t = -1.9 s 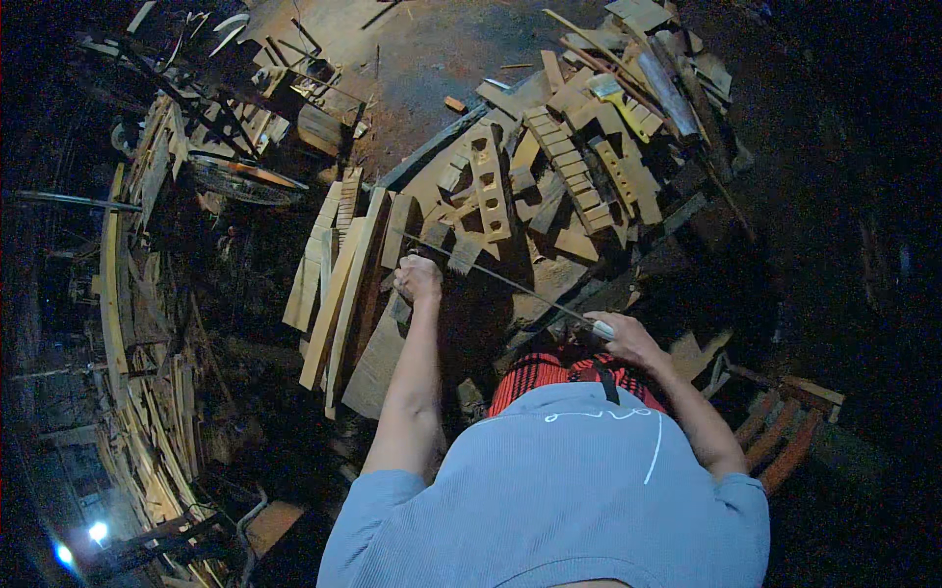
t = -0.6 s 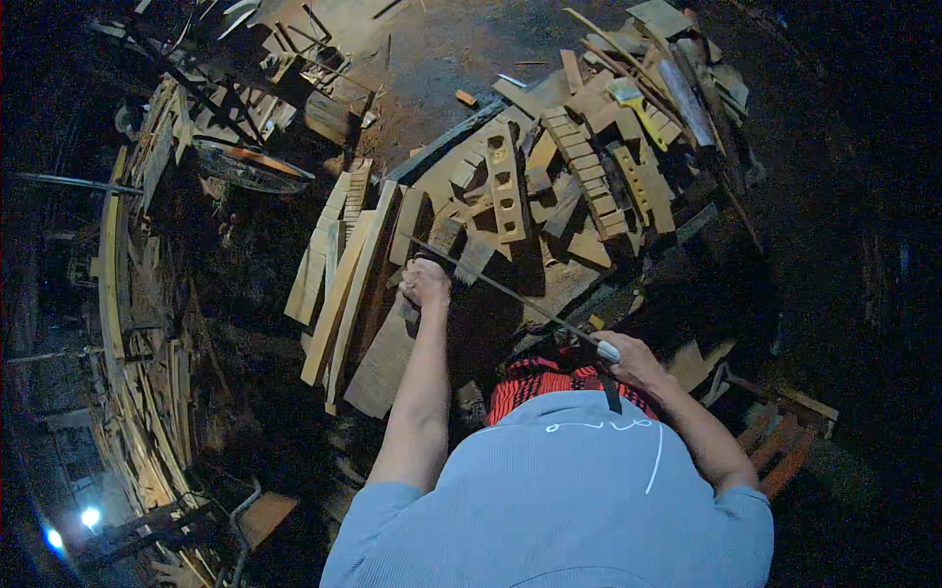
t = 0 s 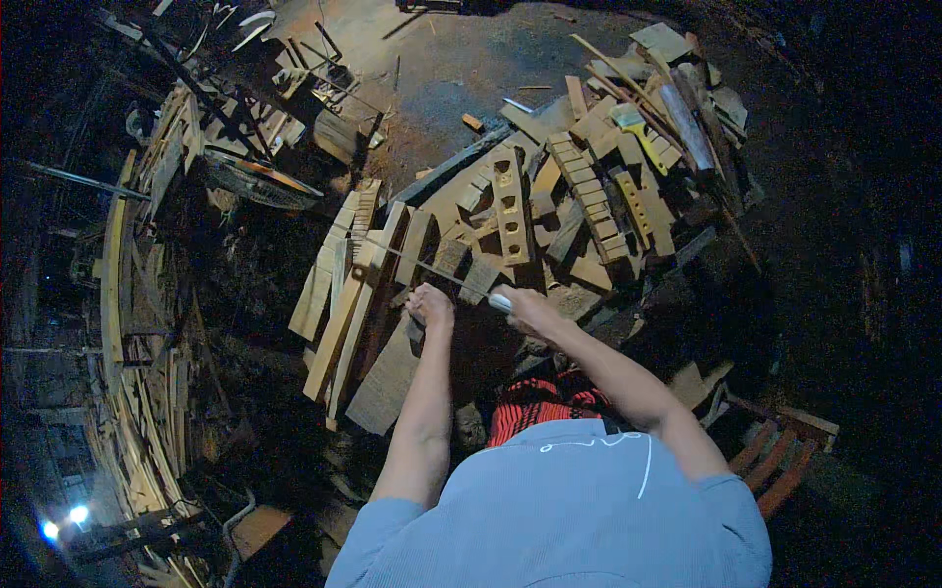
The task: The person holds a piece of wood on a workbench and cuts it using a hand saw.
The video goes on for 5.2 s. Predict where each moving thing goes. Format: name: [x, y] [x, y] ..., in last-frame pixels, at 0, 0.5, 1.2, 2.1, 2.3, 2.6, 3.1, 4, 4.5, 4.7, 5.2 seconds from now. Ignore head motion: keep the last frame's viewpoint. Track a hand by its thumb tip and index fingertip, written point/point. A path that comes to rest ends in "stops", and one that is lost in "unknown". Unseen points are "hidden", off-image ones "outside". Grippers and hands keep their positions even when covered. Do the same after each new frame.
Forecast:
hand saw with pale handle: [427, 268] [505, 310] [436, 275] [415, 265] [453, 280] [518, 316] [411, 262] [496, 300] [436, 271] [478, 296] [487, 297]
right hand: [517, 319]/[501, 297] [600, 375]/[585, 347] [516, 321]/[500, 298] [502, 308]/[486, 287] [528, 335]/[514, 314] [610, 380]/[599, 354] [499, 309]/[488, 289] [587, 358]/[580, 339] [520, 321]/[510, 304] [566, 357]/[556, 332] [582, 357]/[569, 337]

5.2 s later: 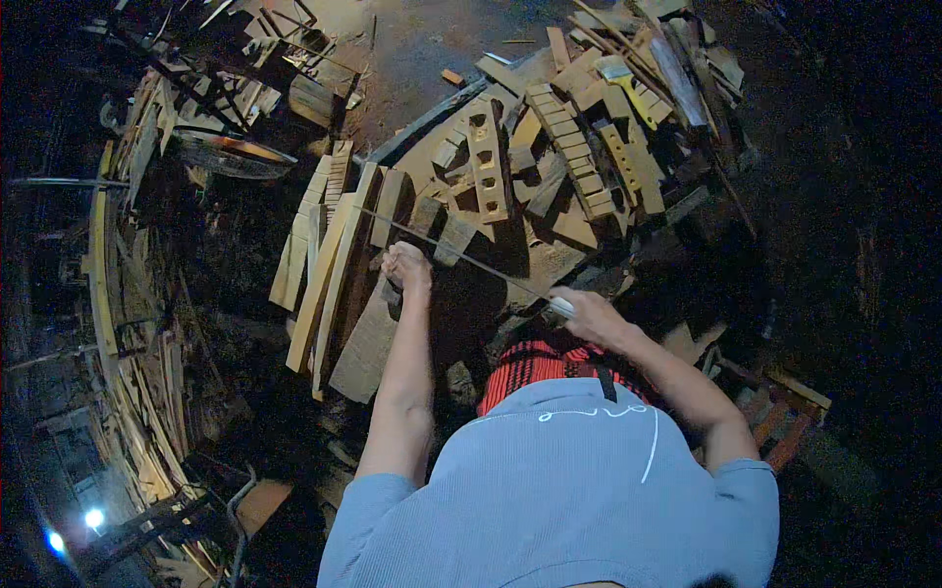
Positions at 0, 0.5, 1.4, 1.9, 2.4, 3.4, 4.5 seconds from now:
hand saw with pale handle: [465, 257] [428, 240] [460, 253] [467, 267] [505, 281] stops
left hand: [412, 255]/[403, 253] [416, 260]/[399, 253] [400, 237]/[387, 229] [420, 269]/[405, 257] [419, 260]/[408, 257] [421, 260]/[405, 256] [417, 259]/[397, 247]
right hand: [567, 318]/[552, 298] [523, 299]/[510, 278] [570, 319]/[559, 291] [561, 326]/[555, 302] [610, 353]/[592, 321] stops

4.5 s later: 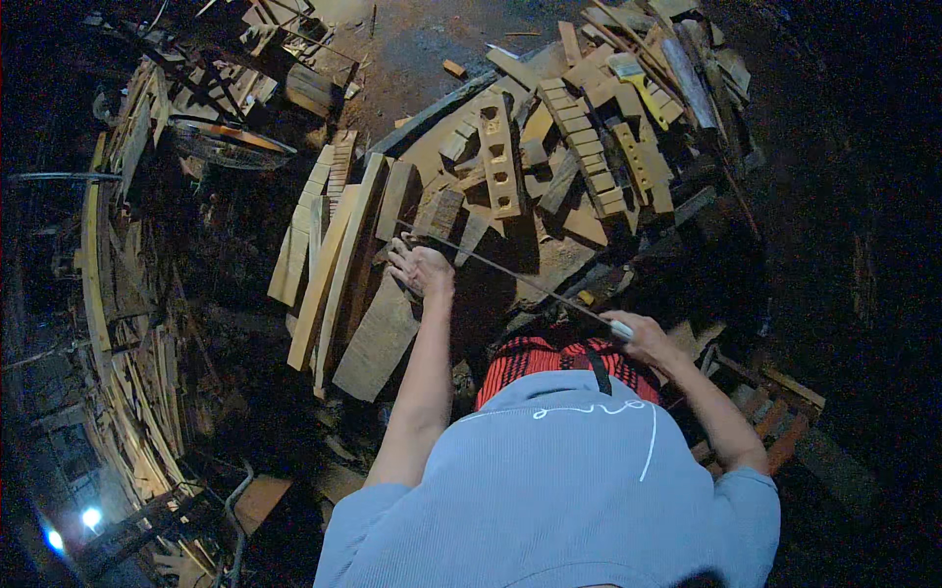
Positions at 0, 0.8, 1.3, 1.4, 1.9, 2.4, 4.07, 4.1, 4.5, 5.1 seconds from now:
hand saw with pale handle: [517, 276] [420, 234] [520, 280] [515, 274] [426, 236] [510, 276] [442, 243] [454, 250] [545, 295] [454, 231]
left hand: [422, 253]/[402, 240] [426, 258]/[421, 262] [425, 256]/[405, 243] [425, 255]/[406, 243] [432, 260]/[420, 256] [426, 254]/[408, 242] [419, 257]/[411, 250] [420, 257]/[411, 247] [422, 242]/[409, 234] [435, 242]/[425, 238]
right hand: [622, 347]/[604, 316] [526, 280]/[507, 254] [621, 344]/[607, 318] [614, 336]/[598, 310] [514, 280]/[496, 259] [610, 346]/[593, 318] [541, 306]/[527, 282] [552, 313]/[539, 289] [618, 354]/[598, 323] [557, 306]/[535, 277]

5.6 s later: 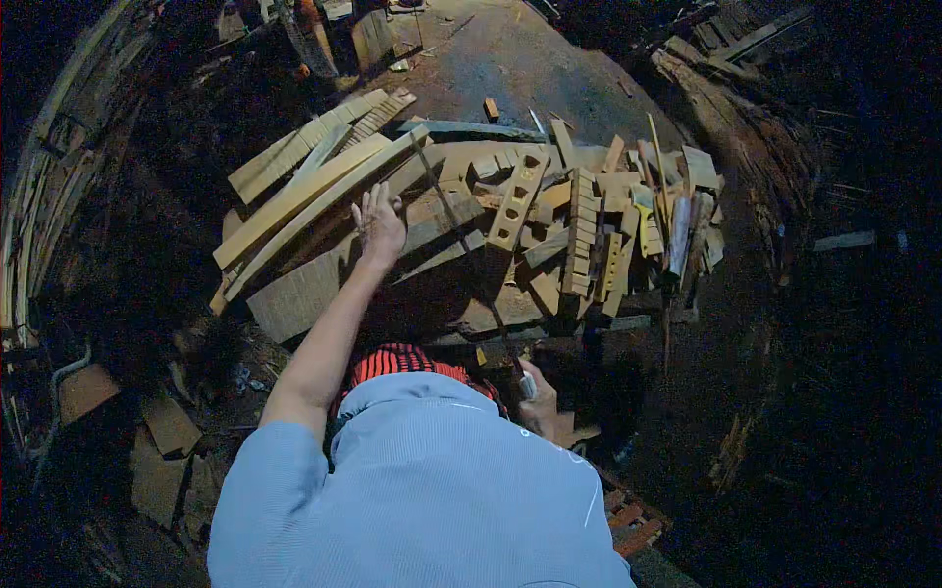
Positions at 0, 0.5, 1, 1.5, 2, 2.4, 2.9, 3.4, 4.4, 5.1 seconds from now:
hand saw with pale handle: [474, 268] [440, 254] [471, 328] [454, 277] [460, 298] [463, 295] [435, 241] [472, 310] [477, 317] [507, 250]
left hand: [400, 203]/[386, 185] [404, 236]/[398, 224] [404, 228]/[395, 209] [406, 233]/[400, 222] [403, 230]/[396, 219] [406, 239]/[399, 227] [403, 236]/[397, 231] [410, 221]/[405, 216] [417, 218]/[408, 219] [420, 232]/[403, 205]
right hand: [508, 392]/[517, 359] [490, 368]/[490, 333] [501, 426]/[509, 395] [487, 362]/[489, 327] [491, 381]/[494, 352] [499, 387]/[500, 357] [473, 344]/[472, 307] [508, 425]/[514, 395] [507, 432]/[515, 404] [519, 393]/[534, 361]

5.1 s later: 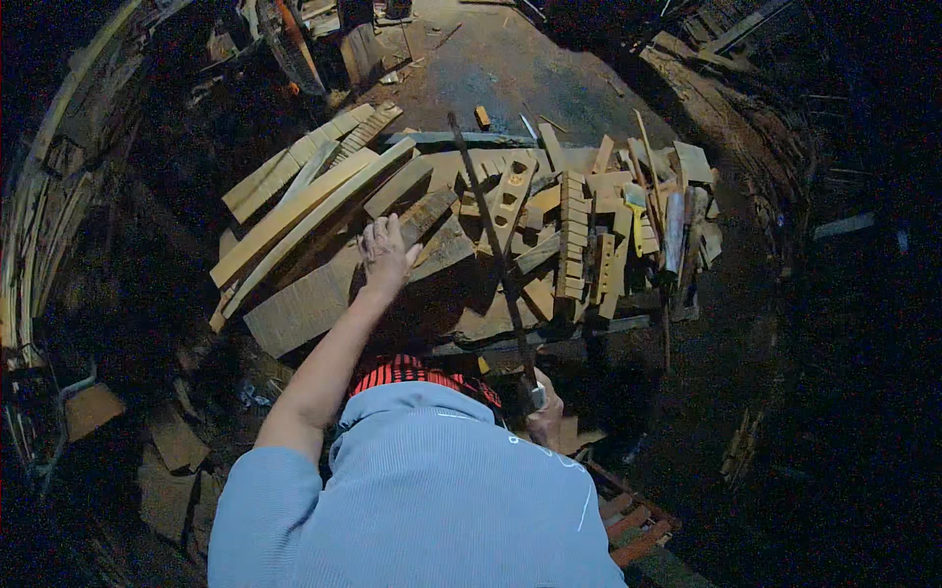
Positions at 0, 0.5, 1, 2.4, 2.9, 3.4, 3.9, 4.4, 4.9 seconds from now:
hand saw with pale handle: [497, 257] [462, 276] [440, 268] [468, 307] [442, 255] [463, 310] [426, 209] [448, 277] [444, 292]
short dark wood block: [418, 220] [435, 224] [437, 224] [440, 232] [442, 228] [444, 229] [444, 226] [437, 225] [436, 225]
left hand: [411, 243]/[393, 217] [411, 242]/[402, 233] [403, 224]/[399, 221] [415, 226]/[409, 222] [410, 226]/[408, 224] [410, 227]/[408, 222] [409, 227]/[407, 223] [399, 229]/[396, 226] [396, 227]/[395, 224]
right hand: [515, 400]/[530, 367] [494, 386]/[501, 358] [482, 383]/[482, 350] [497, 416]/[503, 386] [481, 366]/[481, 332] [493, 419]/[500, 387] [468, 319]/[468, 284] [479, 360]/[482, 334] [474, 391]/[479, 362]

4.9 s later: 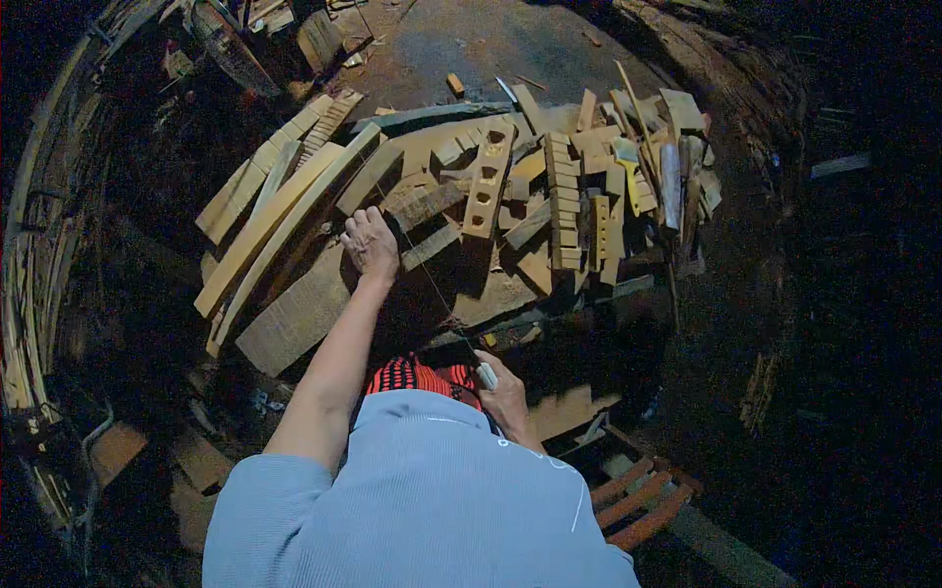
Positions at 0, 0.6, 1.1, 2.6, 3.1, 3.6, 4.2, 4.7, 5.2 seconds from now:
hand saw with pale handle: [433, 282] [398, 219] [441, 286] [406, 226] [444, 282] [412, 236] [416, 241] [456, 301] [405, 223]
right hand: [477, 381]/[479, 351] [452, 321]/[444, 287] [493, 402]/[495, 367] [466, 330]/[460, 298] [495, 395]/[500, 364] [471, 347]/[466, 311] [482, 354]/[476, 320] [505, 414]/[505, 380] [469, 333]/[463, 296]

